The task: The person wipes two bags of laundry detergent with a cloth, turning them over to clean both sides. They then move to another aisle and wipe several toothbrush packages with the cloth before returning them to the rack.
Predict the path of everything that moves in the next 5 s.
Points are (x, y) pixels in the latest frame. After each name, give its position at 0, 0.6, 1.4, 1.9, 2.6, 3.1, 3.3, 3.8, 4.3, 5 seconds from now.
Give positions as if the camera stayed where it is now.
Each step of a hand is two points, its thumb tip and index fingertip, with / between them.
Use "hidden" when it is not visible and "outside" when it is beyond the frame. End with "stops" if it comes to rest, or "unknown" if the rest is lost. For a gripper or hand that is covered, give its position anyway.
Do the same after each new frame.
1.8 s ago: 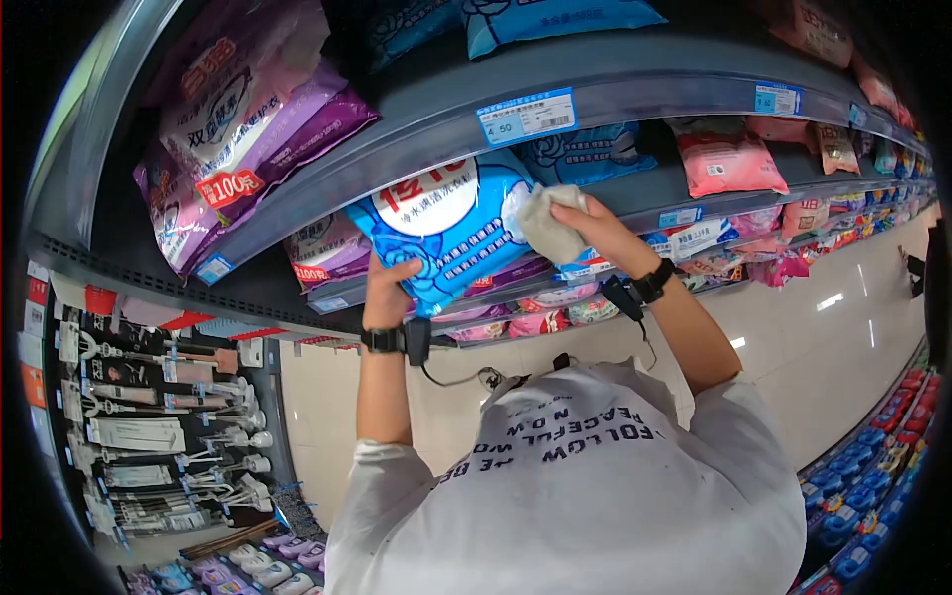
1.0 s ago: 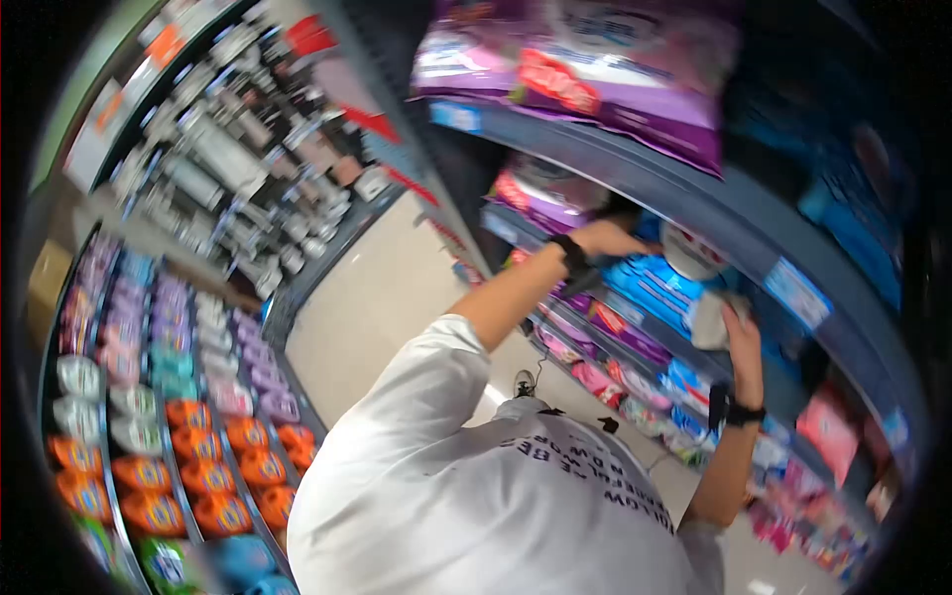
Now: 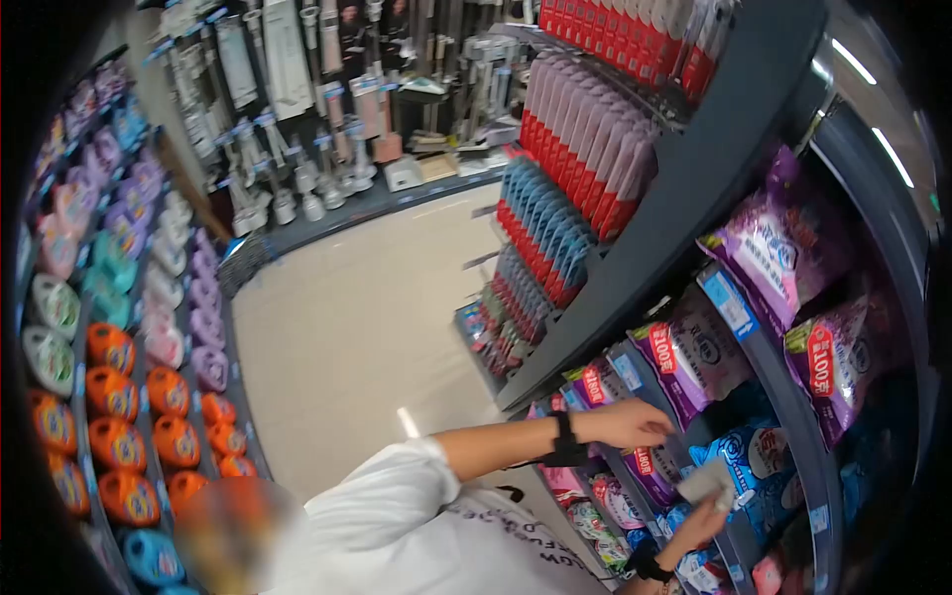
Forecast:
white cleaning cloth: (708, 482) (491, 258) (488, 103) (519, 112) (506, 82) (482, 90) (469, 81) (467, 92) (508, 90) (538, 93)
white and red Colgate toothbrush pack: hidden hidden (551, 99) (555, 97) (536, 75) (516, 94) (488, 89) (470, 97) (514, 100) (565, 104)
left hand: (659, 441)/(669, 430) (448, 249)/(460, 249) (536, 95)/(556, 90) (550, 104)/(560, 109) (536, 81)/(542, 88) (519, 94)/(514, 104) (493, 88)/(484, 100) (479, 93)/(475, 110) (526, 98)/(515, 109) (578, 103)/(565, 112)
right hand: (713, 493)/(722, 486) (499, 267)/(506, 248) (489, 107)/(497, 96) (519, 107)/(532, 113) (504, 83)/(512, 82) (482, 86)/(484, 92) (461, 82)/(462, 76) (459, 95)/(467, 89) (503, 91)/(510, 88) (531, 94)/(538, 89)

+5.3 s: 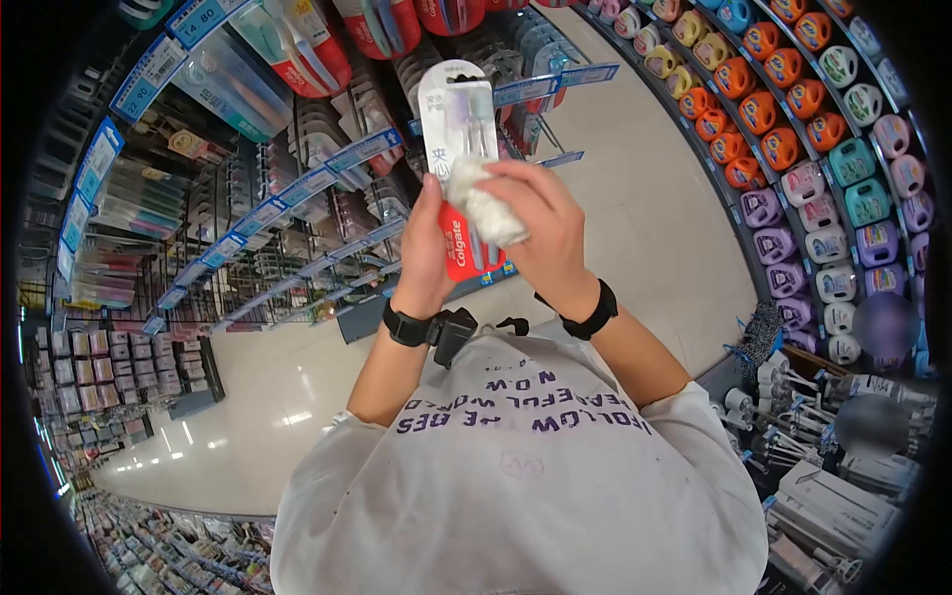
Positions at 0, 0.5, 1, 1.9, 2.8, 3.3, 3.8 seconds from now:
white cleaning cloth: (485, 204) (468, 215) (515, 142) (427, 246) (413, 213) (410, 249) (443, 266)
white and red Colgate toothbrush pack: (461, 171) (410, 169) (447, 188) (420, 185) (433, 212) (391, 184) (367, 184)
left hand: (423, 175)/(479, 158) (382, 181)/(430, 153) (427, 218)/(447, 185) (382, 193)/(438, 175) (393, 214)/(441, 210) (361, 193)/(412, 163) (356, 188)/(381, 160)
right hand: (494, 217)/(486, 190) (461, 203)/(463, 184) (516, 127)/(509, 115) (443, 263)/(428, 255) (434, 233)/(410, 214) (431, 273)/(408, 261) (463, 279)/(434, 252)

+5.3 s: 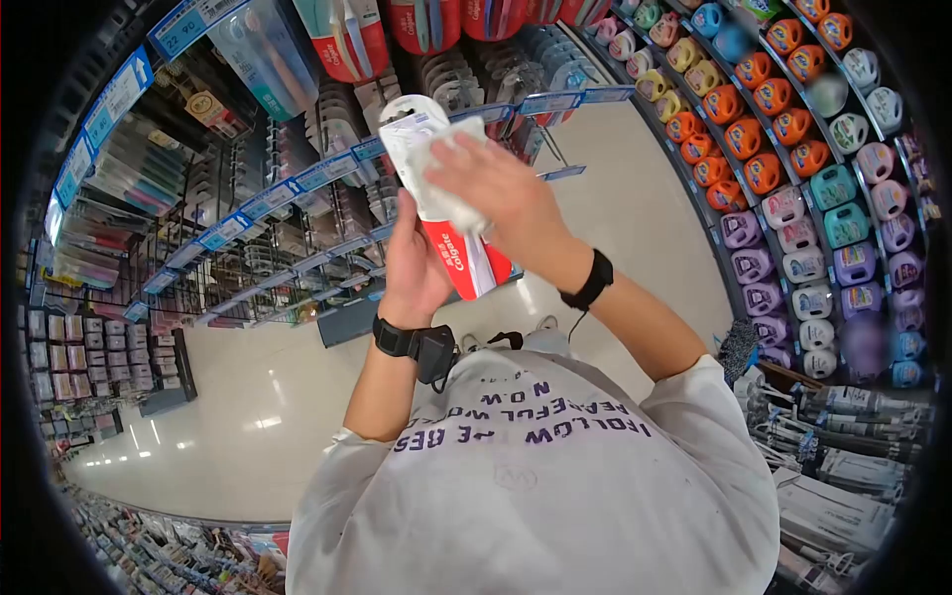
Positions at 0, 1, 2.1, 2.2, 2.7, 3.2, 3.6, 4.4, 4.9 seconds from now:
white cleaning cloth: (451, 178) (608, 179) (643, 79) (641, 75) (642, 71) (639, 72) (626, 52) (623, 17) (658, 36)
white and red Colgate toothbrush pack: (443, 198) (522, 96) (567, 19) (563, 12) (605, 15) (580, 8) outside outside outside
purple and red Colgate toothbrush pack: (585, 10) (585, 10) (585, 10) (585, 10) (585, 10) (585, 10) (585, 10) (585, 10) (566, 1)
left hand: (393, 191)/(444, 167) (572, 96)/(537, 72) outside outside outside outside (581, 47)/(554, 6) (614, 15)/outside (621, 12)/outside
right hand: (465, 212)/(437, 188) (617, 198)/(601, 168) (642, 90)/(628, 56) (638, 84)/(624, 49) (643, 80)/(624, 48) (629, 71)/(619, 48) (607, 48)/(602, 37) (630, 22)/(627, 3) (666, 27)/(656, 15)

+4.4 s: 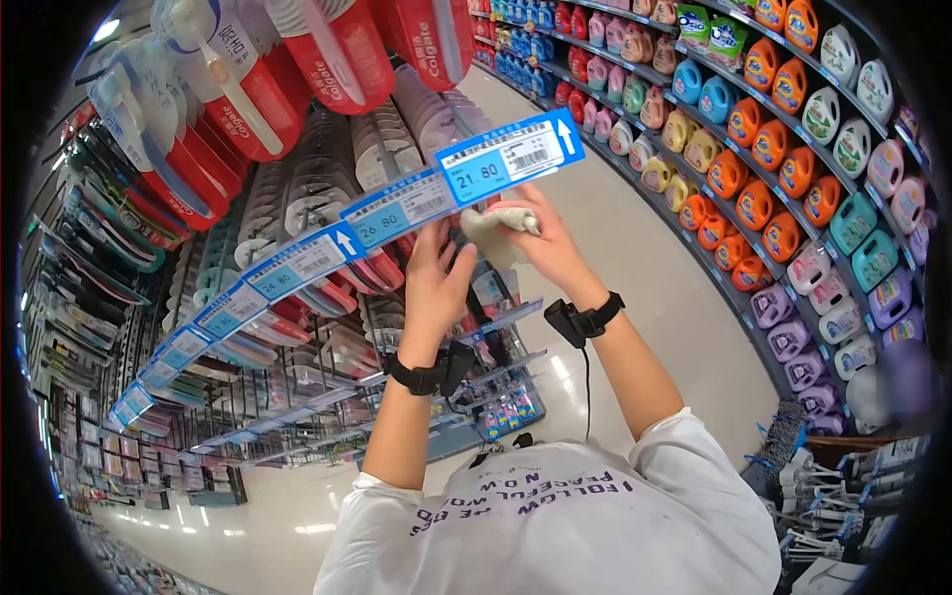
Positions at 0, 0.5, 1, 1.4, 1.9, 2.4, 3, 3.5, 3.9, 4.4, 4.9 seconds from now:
white cleaning cloth: (495, 231) (525, 257) (514, 261) (518, 281) (603, 310) (611, 340) (556, 385) (502, 414) (505, 397) (510, 399) (516, 427)
purple and red Colgate toothbrush pack: (498, 171) (478, 209) (468, 209) (470, 227) (513, 325) (555, 366) (533, 358) (450, 353) (480, 370) (478, 382) (441, 375)
left hand: (471, 247)/(438, 205) (470, 250)/(443, 215) (463, 234)/(451, 220) (465, 256)/(448, 238) (518, 340)/(527, 307) (569, 382)/(562, 348) (509, 347)/(559, 342) (413, 356)/(471, 323) (438, 366)/(500, 342) (432, 375)/(490, 352) (397, 375)/(455, 336)
right hand: (507, 231)/(495, 209) (532, 239)/(519, 225) (518, 249)/(504, 236) (527, 271)/(513, 252) (607, 305)/(602, 288) (612, 354)/(609, 328) (563, 411)/(549, 401) (513, 439)/(497, 434) (513, 414)/(500, 407) (519, 407)/(508, 400) (518, 436)/(512, 426)

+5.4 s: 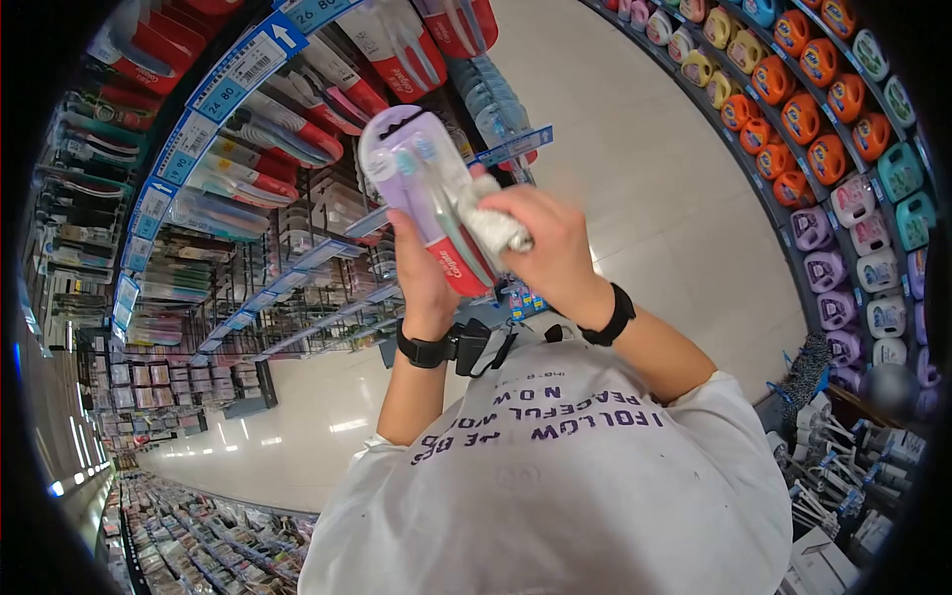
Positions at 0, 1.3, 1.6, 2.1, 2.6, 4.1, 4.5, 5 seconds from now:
white cleaning cloth: (494, 220) (537, 176) (478, 223) (433, 321) (326, 364) (283, 378) (303, 372) (273, 404)
purple and red Colgate toothbrush pack: (431, 201) (510, 236) (475, 242) (376, 260) (308, 317) (287, 357) (300, 351) (312, 383)
left hand: (386, 209)/(442, 165) (491, 248)/(520, 238) (425, 237)/(473, 221) (334, 262)/(382, 217) (276, 323)/(320, 289) (255, 364)/(280, 332) (268, 364)/(293, 334) (285, 391)/(323, 369)
right hand: (497, 239)/(489, 206) (541, 189)/(529, 176) (487, 267)/(473, 260) (447, 349)/(431, 344) (340, 382)/(321, 377) (296, 382)/(274, 376) (297, 363)/(292, 345) (278, 414)/(266, 412)

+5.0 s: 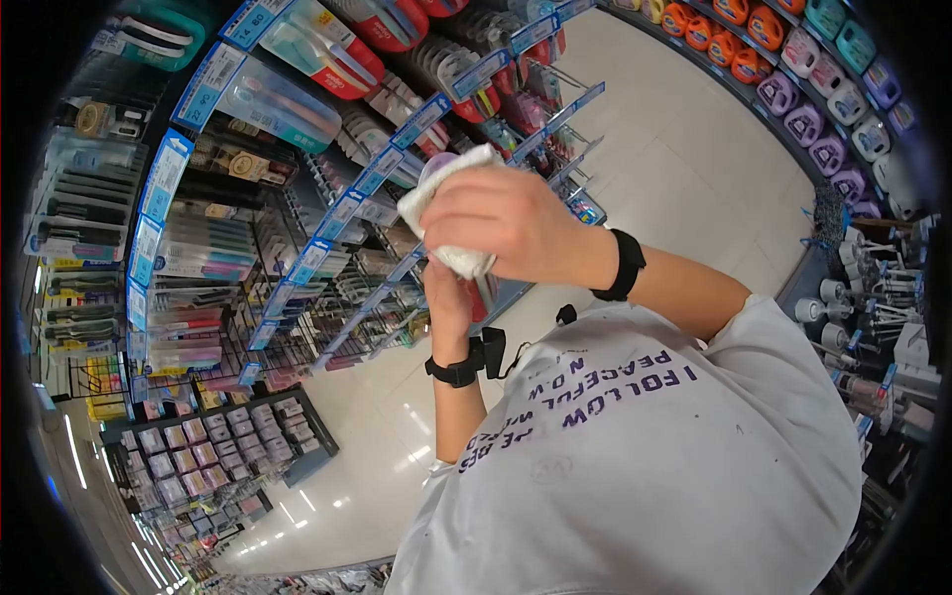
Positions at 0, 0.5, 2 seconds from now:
white cleaning cloth: (448, 213) (445, 266) (462, 294)
purple and red Colgate toothbrush pack: (458, 241) (412, 231) (419, 228)
left hand: (427, 254)/(461, 231) (373, 243)/(418, 199) (390, 254)/(433, 208)
right hand: (453, 239)/(439, 227) (469, 297)/(453, 295) (484, 318)/(442, 313)

